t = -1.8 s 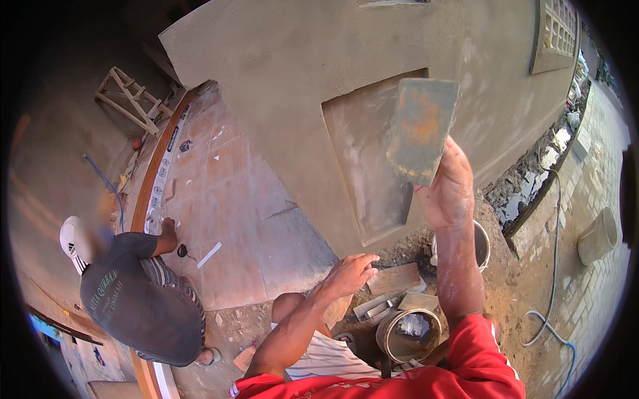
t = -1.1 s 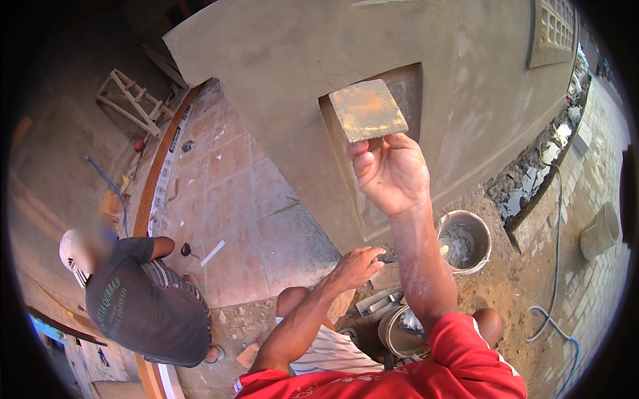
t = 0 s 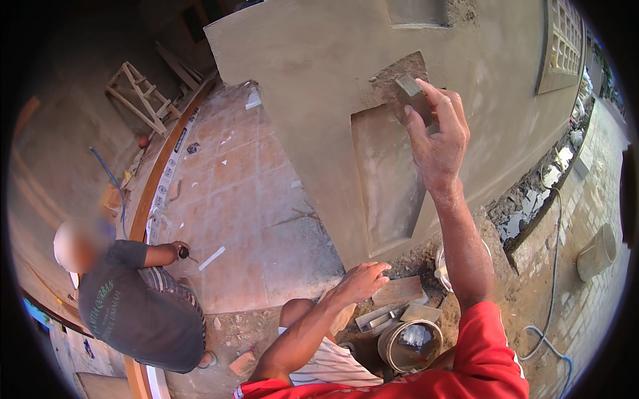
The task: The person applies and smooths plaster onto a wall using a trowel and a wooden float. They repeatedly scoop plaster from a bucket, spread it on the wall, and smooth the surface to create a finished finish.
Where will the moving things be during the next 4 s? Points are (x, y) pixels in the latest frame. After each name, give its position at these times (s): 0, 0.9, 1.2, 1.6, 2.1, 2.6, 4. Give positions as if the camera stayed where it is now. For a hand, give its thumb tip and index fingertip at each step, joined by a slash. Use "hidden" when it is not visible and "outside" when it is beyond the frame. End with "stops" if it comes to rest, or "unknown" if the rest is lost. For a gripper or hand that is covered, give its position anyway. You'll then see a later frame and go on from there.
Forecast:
small rectangular plastering float with wooden handle: (402, 90) (432, 83) (434, 76) (435, 86) (397, 106) (389, 93) (389, 143)
right hand: (412, 111)/(420, 82) (422, 96)/(440, 81) (423, 89)/(441, 74) (422, 101)/(439, 89) (394, 120)/(410, 103) (394, 113)/(411, 94) (403, 145)/(389, 137)

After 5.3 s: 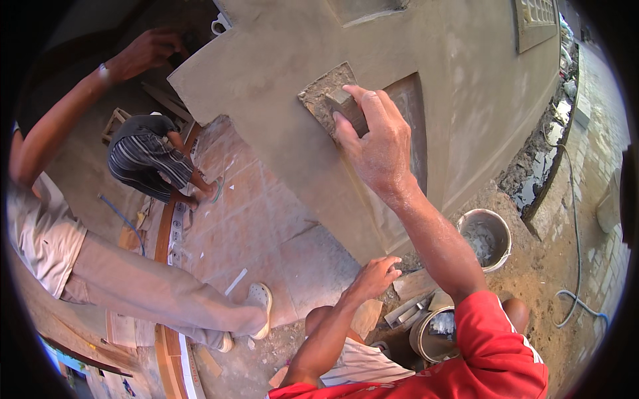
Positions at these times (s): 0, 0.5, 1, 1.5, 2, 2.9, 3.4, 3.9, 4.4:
small rectangular plastering float with wooden handle: (334, 101) (356, 80) (396, 68) (353, 97) (339, 137) (457, 130) (402, 143) (369, 137) (370, 122)
left hand: (400, 272)/(399, 260) (399, 275)/(399, 262) (401, 273)/(400, 259) (402, 271)/(401, 259) (404, 268)/(403, 257) (411, 267)/(410, 255) (407, 275)/(405, 264) (403, 271)/(398, 270) (402, 270)/(399, 267)
right hand: (345, 118)/(355, 90) (365, 98)/(374, 71) (399, 69)/(409, 53) (359, 104)/(371, 80) (356, 119)/(371, 105) (475, 130)/(458, 115) (424, 146)/(401, 130) (385, 144)/(371, 137) (384, 128)/(369, 119)

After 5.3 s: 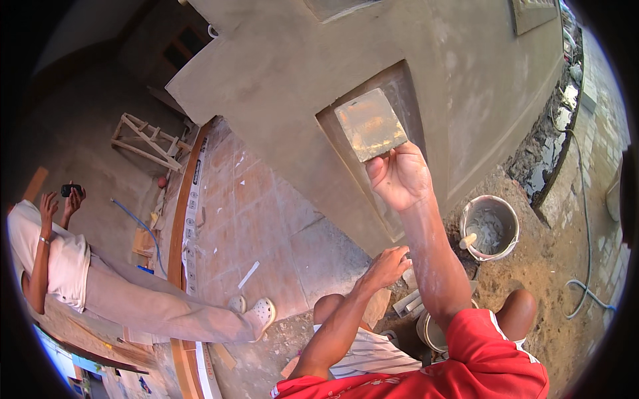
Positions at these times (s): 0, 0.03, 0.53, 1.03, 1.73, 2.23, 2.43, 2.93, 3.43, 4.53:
small rectangular plastering float with wooden handle: (370, 125) (370, 124) (368, 106) (366, 129) (349, 136) (367, 119) (366, 115) (400, 99) (328, 128) (474, 223)
left hand: (409, 261)/(403, 257) (408, 261)/(403, 258) (406, 260)/(403, 255) (408, 261)/(407, 251) (403, 262)/(400, 253) (404, 260)/(399, 258) (402, 259)/(401, 255) (408, 260)/(406, 249) (411, 271)/(408, 254) (395, 263)/(395, 249)
right hand: (387, 127)/(368, 124) (386, 126)/(367, 123) (387, 109)/(372, 102) (368, 138)/(372, 117) (346, 143)/(347, 122) (383, 121)/(363, 117) (382, 119)/(364, 112) (412, 102)/(396, 98) (327, 140)/(341, 115) (472, 215)/(465, 201)

